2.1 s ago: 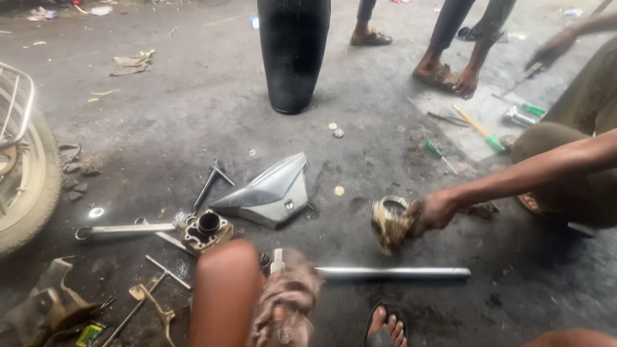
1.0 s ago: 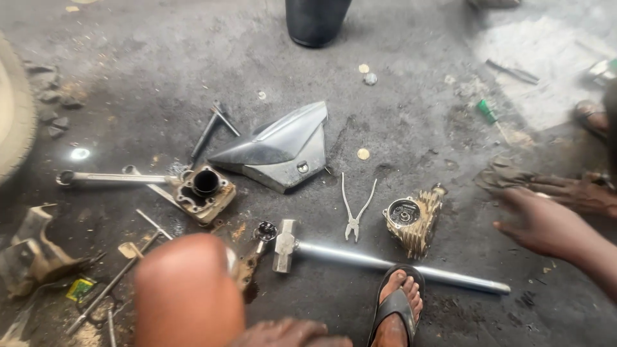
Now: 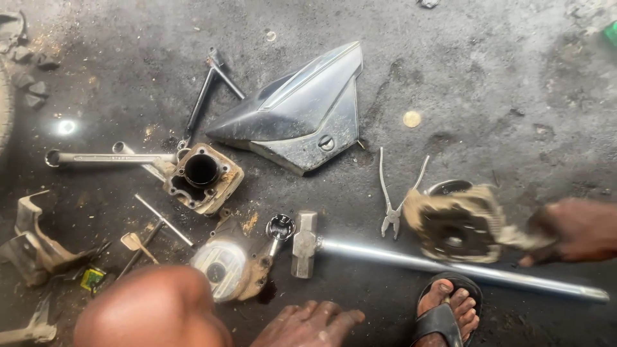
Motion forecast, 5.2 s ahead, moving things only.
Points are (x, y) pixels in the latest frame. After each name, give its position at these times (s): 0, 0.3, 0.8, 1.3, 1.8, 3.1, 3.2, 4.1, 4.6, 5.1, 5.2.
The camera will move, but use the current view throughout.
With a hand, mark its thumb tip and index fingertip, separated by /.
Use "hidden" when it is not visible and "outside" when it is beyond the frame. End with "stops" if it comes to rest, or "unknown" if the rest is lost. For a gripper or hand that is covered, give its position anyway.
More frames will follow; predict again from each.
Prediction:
finned engine cylinder head: (455, 225) (438, 222) (377, 181) (363, 201) stops
silver metal pliers: (393, 206) (393, 206) (393, 206) (393, 206) (393, 206) (454, 247) (486, 265) (394, 272) (388, 268) (383, 271) (384, 273)
left hand: (344, 346)/(354, 308) outside/(364, 318) outside/(368, 312) (344, 332)/(323, 285) (360, 293)/(321, 252) (317, 229)/(307, 211) (313, 220)/(306, 197) (310, 213)/(314, 191) stops
right hand: (526, 251)/(530, 230) (502, 261)/(504, 255) (374, 252)/(383, 256) (415, 251)/(414, 245) (418, 197)/(402, 180) (471, 262)/(470, 249) (491, 276)/(484, 266) (414, 304)/(382, 279) (416, 294)/(391, 274) (409, 305)/(384, 282) (413, 310)/(386, 285)

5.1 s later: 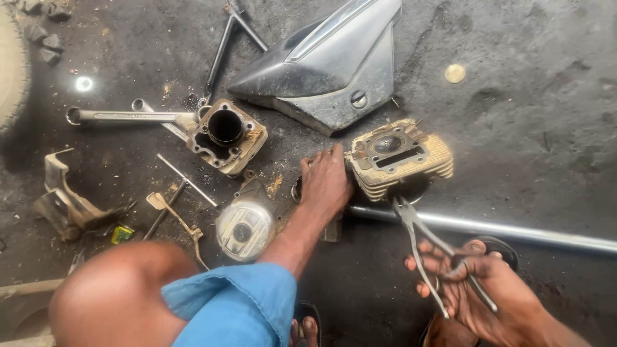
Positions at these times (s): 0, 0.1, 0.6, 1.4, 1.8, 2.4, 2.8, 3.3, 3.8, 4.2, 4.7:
silver metal pliers: (424, 239) (422, 241) (425, 236) (430, 222) (423, 215) (443, 215) (438, 214) (426, 230) (432, 219) (448, 215) (447, 215)
right hand: (447, 275)/(417, 250) (451, 279)/(419, 253) (450, 273)/(415, 246) (430, 278)/(407, 262) (432, 268)/(412, 268) (432, 265)/(403, 249) (428, 272)/(408, 260) (429, 288)/(404, 282) (430, 267)/(396, 256) (440, 265)/(410, 252) (440, 266)/(409, 266)

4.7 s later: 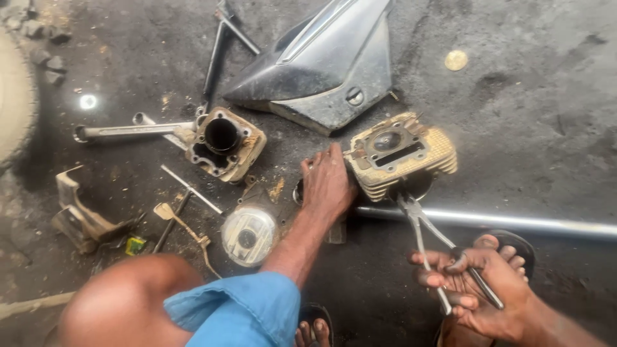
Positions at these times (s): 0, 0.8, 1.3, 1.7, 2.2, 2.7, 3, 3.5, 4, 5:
finned engine cylinder head: (399, 155) (400, 153) (395, 155) (396, 156) (401, 156) (397, 159) (419, 177) (404, 154) (410, 166) (419, 173)
silver metal pliers: (427, 233) (429, 230) (425, 230) (422, 229) (425, 232) (426, 230) (462, 263) (427, 252) (424, 262) (419, 265)
left hand: (342, 180)/(335, 152) (343, 177)/(336, 152) (346, 180)/(336, 151) (342, 182)/(334, 151) (342, 181)/(335, 151) (348, 180)/(337, 149) (357, 193)/(355, 147) (405, 197)/(372, 150) (399, 199)/(354, 151) (404, 206)/(365, 151)
right hand: (445, 266)/(413, 267) (445, 262)/(420, 257) (444, 263)/(415, 268) (439, 261)/(416, 255) (441, 263)/(414, 266) (445, 251)/(413, 259) (473, 273)/(449, 286) (446, 283)/(425, 276) (429, 295)/(389, 271) (426, 311)/(400, 268)

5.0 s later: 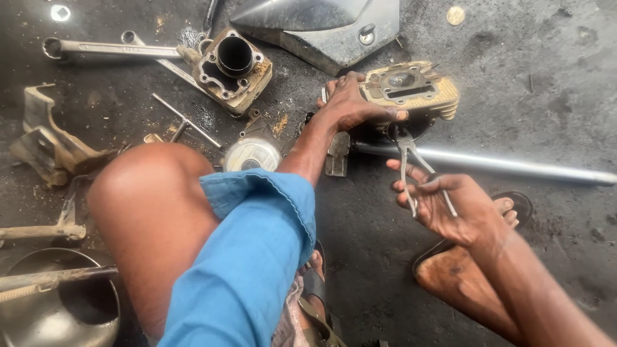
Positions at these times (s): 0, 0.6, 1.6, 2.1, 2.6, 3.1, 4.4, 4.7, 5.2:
finned engine cylinder head: (409, 95) (403, 97) (400, 100) (398, 104) (401, 96) (400, 95) (401, 96) (400, 94) (398, 91)
silver metal pliers: (412, 161) (395, 166) (400, 172) (399, 173) (400, 168) (408, 168) (400, 166) (406, 167) (402, 164)
left hand: (398, 119)/(359, 81) (386, 130)/(356, 78) (385, 135)/(354, 81) (386, 137)/(359, 81) (388, 131)/(356, 77) (387, 128)/(358, 75) (386, 130)/(358, 77) (385, 126)/(354, 75) (384, 125)/(359, 75)
right hand: (417, 193)/(393, 170) (400, 191)/(376, 165) (411, 197)/(378, 174) (406, 200)/(382, 191) (407, 192)/(386, 180) (418, 193)/(395, 178) (403, 190)/(377, 185) (417, 187)/(397, 170) (412, 182)/(391, 168)

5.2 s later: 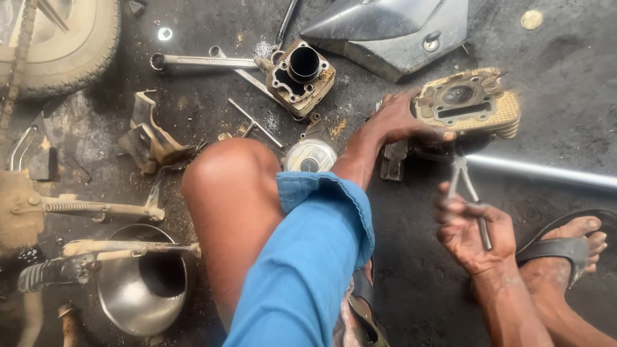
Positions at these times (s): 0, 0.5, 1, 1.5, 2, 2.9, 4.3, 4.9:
right hand: (473, 201)/(448, 184) (467, 202)/(443, 186) (469, 204)/(445, 188) (468, 206)/(442, 189) (468, 208)/(442, 192) (460, 210)/(434, 193) (449, 206)/(421, 189) (464, 202)/(436, 184)

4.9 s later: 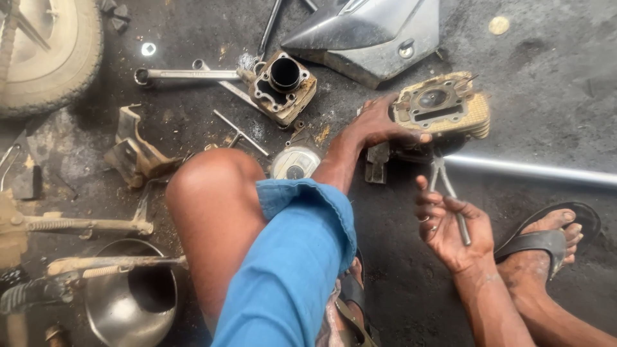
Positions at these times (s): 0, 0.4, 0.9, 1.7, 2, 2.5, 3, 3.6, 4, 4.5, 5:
right hand: (447, 200)/(420, 184) (438, 204)/(408, 190) (439, 203)/(409, 190) (438, 203)/(410, 191) (454, 198)/(423, 180) (454, 196)/(423, 180) (450, 195)/(421, 179) (436, 199)/(407, 186) (441, 194)/(413, 179) (439, 194)/(409, 183) (438, 193)/(408, 181)

